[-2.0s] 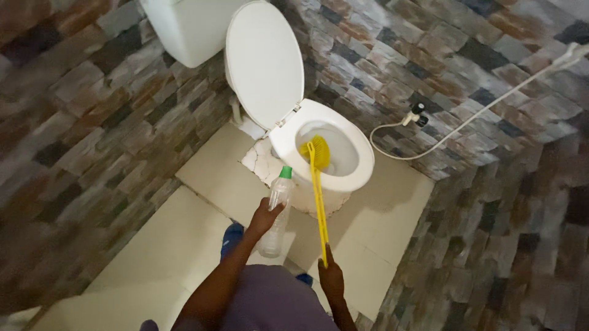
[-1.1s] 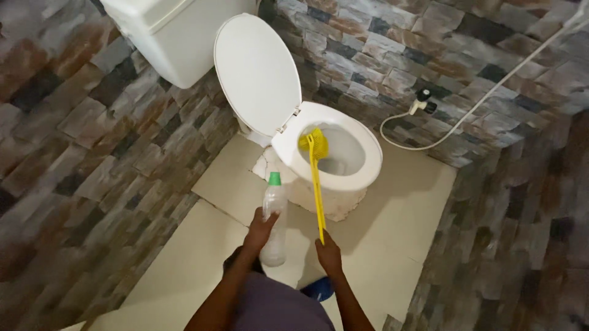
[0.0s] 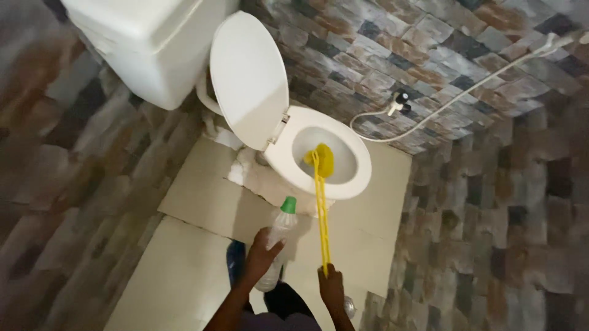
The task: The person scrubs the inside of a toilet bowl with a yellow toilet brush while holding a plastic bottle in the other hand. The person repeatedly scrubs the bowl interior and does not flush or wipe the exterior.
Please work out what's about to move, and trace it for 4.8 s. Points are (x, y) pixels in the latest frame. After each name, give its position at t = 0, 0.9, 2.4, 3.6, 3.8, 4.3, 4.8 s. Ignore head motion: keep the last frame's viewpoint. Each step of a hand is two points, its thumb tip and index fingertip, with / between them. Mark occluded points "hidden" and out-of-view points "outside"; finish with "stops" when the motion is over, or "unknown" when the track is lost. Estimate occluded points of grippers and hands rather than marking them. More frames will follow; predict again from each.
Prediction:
yellow toilet brush: (321, 207) (323, 206) (342, 199) (380, 206) (401, 191) (382, 193) (329, 186)
clear plastic bottle with green cap: (277, 244) (285, 273) (267, 262) (293, 266) (278, 264) (271, 261) (272, 261)
left hand: (283, 242)/(273, 231) (293, 271)/(284, 255) (269, 261)/(257, 250) (298, 265)/(286, 251) (289, 266)/(279, 253) (274, 259)/(263, 250) (276, 259)/(265, 249)
right hand: (320, 270)/(326, 268) (331, 241)/(323, 241) (341, 219)/(334, 229) (435, 239)/(433, 225) (464, 217)/(470, 211) (442, 218)/(441, 207) (351, 228)/(352, 233)

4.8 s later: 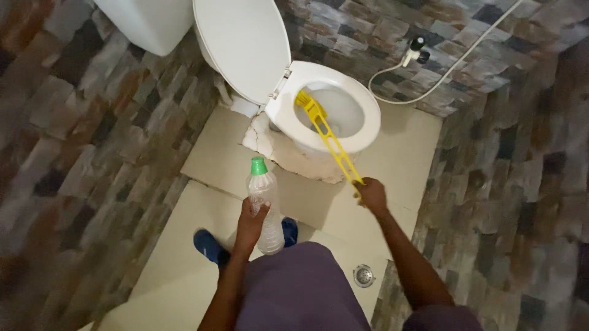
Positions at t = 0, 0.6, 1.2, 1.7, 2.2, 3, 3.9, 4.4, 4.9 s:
yellow toilet brush: (330, 139) (342, 153) (344, 164) (343, 160) (341, 161) (339, 160) (339, 171) (342, 160) (335, 155)
clear plastic bottle with green cap: (265, 206) (259, 211) (262, 210) (262, 210) (263, 213) (258, 215) (260, 215) (258, 217) (256, 219)
left hand: (267, 203)/(260, 196) (262, 208)/(254, 203) (264, 208)/(256, 201) (264, 208)/(255, 201) (267, 209)/(258, 202) (260, 212)/(252, 206) (263, 211)/(255, 204) (261, 212)/(250, 205) (257, 217)/(248, 207)
right hand: (353, 181)/(355, 187) (338, 177)/(330, 182) (342, 189)/(332, 192) (341, 190)/(332, 194) (340, 196)/(335, 202) (336, 198)/(329, 207) (333, 213)/(330, 225) (338, 204)/(333, 215) (334, 192)/(328, 202)

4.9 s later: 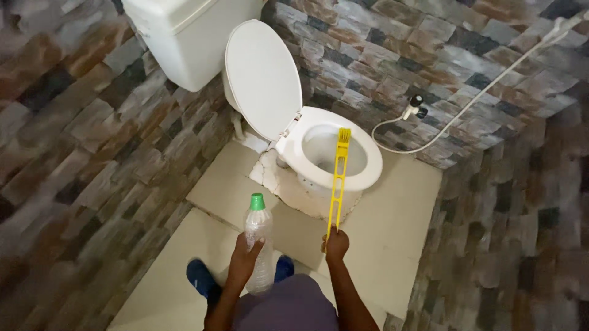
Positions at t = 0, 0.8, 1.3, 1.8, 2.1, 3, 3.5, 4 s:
yellow toilet brush: (338, 188) (316, 188) (331, 182) (327, 179) (334, 183) (332, 180) (344, 187) (344, 189)
clear plastic bottle with green cap: (259, 243) (260, 237) (270, 242) (264, 238) stops
left hand: (260, 241)/(253, 231) (262, 232)/(256, 224) (276, 237)/(268, 229) (269, 232)/(258, 226) stops
right hand: (334, 224)/(328, 234) (327, 237)/(328, 248) (337, 215)/(336, 225) (330, 210)/(328, 220) (341, 215)/(337, 224) (338, 205)/(333, 211) (346, 208)/(341, 210) (345, 214)/(338, 218)

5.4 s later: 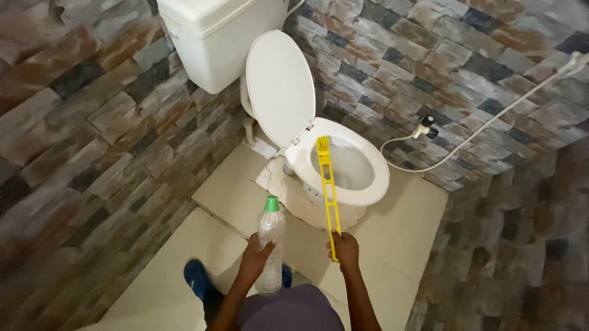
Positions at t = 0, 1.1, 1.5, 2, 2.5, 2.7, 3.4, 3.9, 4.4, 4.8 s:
yellow toilet brush: (329, 198) (334, 193) (343, 204) (347, 194) (330, 188) (329, 198) (335, 190) (331, 191) (335, 186) (331, 193)
right hand: (334, 230)/(332, 241) (342, 227)/(345, 236) (347, 246)/(344, 255) (343, 257)/(354, 246) (327, 237)/(333, 226) (331, 245)/(338, 233) (333, 234)/(341, 225) (333, 238)/(341, 227) (333, 229)/(341, 220) (335, 241)/(343, 230)

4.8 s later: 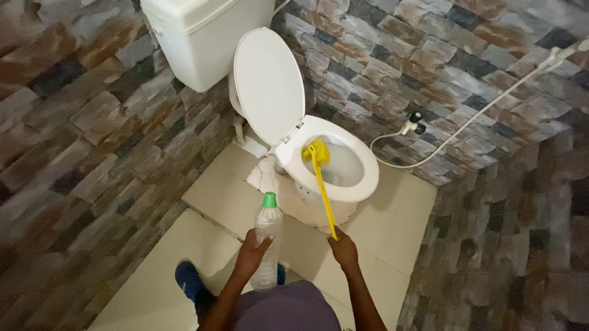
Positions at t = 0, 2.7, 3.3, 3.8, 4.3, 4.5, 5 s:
yellow toilet brush: (323, 189) (337, 206) (328, 207) (325, 194) (334, 215) (350, 223) (357, 226)
clear plastic bottle with green cap: (267, 242) (282, 232) (296, 239) (293, 242) (298, 243) (297, 242) (287, 241)
left hand: (272, 236)/(262, 230) (283, 247)/(277, 236) (301, 236)/(292, 226) (298, 239)/(289, 229) (303, 239)/(292, 227) (302, 238)/(292, 228) (291, 236)/(283, 227)
right hand: (328, 237)/(335, 226) (319, 243)/(323, 236) (320, 267)/(329, 253) (328, 252)/(330, 243) (351, 277)/(354, 265) (365, 288)/(369, 277) (345, 289)/(354, 279)

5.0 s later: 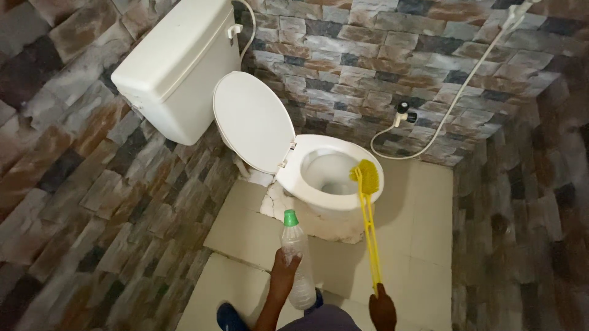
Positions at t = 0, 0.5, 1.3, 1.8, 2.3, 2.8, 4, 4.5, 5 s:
yellow toilet brush: (370, 227) (327, 228) (328, 218) (374, 238) (362, 226) (350, 203) (326, 215) (326, 211) (326, 223)
clear plastic bottle with green cap: (297, 259) (297, 259) (297, 259) (295, 258) (291, 261) (287, 265) (296, 258) stops
left hand: (300, 253)/(291, 246) (298, 253)/(292, 245) (298, 252)/(294, 246) (297, 252)/(291, 247) (294, 252)/(286, 248) (288, 256)/(281, 252) (299, 251)/(289, 245) stops
right hand: (373, 295)/(380, 283) (341, 294)/(346, 280) (343, 277)/(348, 263) (390, 309)/(394, 297) (360, 293)/(367, 281) (353, 266)/(357, 259) (348, 275)/(346, 269) (327, 254)/(324, 249) (328, 263)/(322, 261)

